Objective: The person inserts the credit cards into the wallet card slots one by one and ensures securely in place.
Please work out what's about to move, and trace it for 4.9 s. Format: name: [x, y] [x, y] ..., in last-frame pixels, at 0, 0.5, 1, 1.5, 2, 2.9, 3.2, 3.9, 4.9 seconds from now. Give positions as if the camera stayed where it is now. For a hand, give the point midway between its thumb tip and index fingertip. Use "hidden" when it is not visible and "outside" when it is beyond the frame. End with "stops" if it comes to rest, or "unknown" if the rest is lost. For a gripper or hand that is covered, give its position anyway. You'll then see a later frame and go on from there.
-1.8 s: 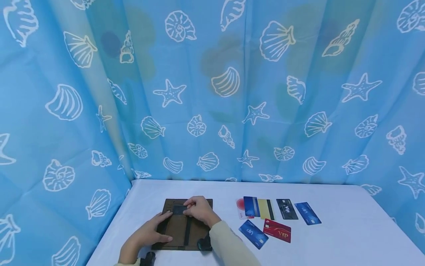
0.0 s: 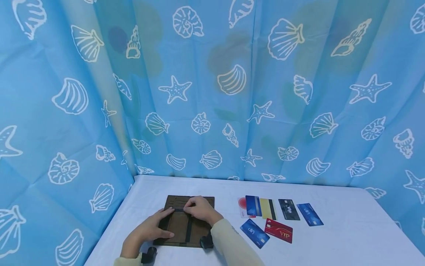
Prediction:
right hand: [189, 206] [187, 209] [188, 201] [207, 193] [216, 191] [226, 207] [227, 213] [226, 228] [229, 231]

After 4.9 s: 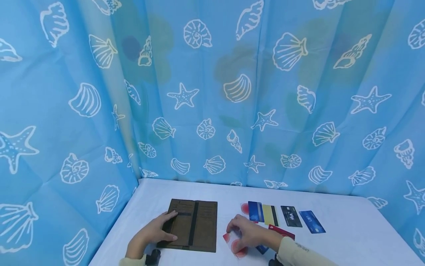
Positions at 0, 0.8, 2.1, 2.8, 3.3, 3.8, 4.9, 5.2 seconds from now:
white card with red circles: [236, 245] [235, 246] [232, 229] [231, 220] [231, 212] [231, 206] [225, 194] [221, 189]
right hand: [231, 236] [230, 235] [228, 214] [230, 209] [232, 201] [232, 196] [229, 186] [227, 182]

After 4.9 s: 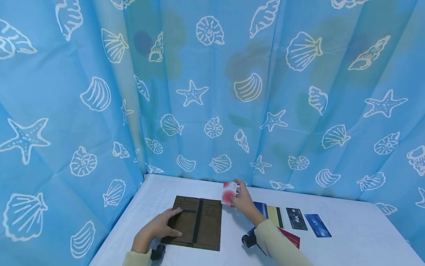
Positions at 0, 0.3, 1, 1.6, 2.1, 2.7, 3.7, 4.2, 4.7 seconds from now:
white card with red circles: [230, 194] [226, 188] [218, 187] [208, 188] [200, 191] [194, 196] [191, 199] stops
right hand: [234, 185] [233, 181] [225, 182] [215, 183] [208, 185] [203, 187] [201, 192] stops

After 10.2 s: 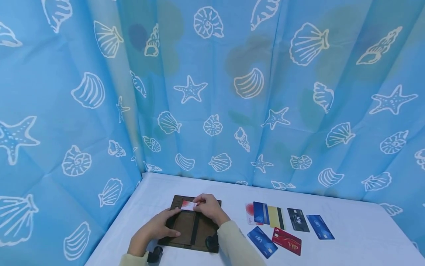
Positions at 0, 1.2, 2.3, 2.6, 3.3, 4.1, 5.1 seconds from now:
right hand: [197, 201] [196, 203] [195, 206] [194, 206] [202, 199] [245, 206] [270, 215]

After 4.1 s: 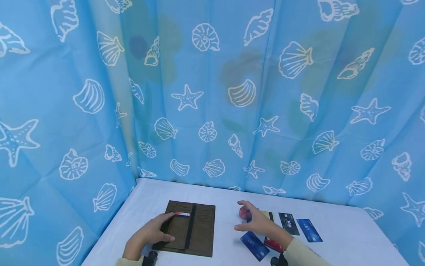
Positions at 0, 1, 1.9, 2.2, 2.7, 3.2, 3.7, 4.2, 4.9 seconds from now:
blue VIP card: [255, 246] [255, 246] [255, 246] [254, 248] [254, 253] [255, 255] [247, 248] [244, 242] [244, 241]
right hand: [238, 210] [262, 219] [254, 231] [249, 234] [245, 249] [251, 251] [241, 243] [237, 234] [240, 232]

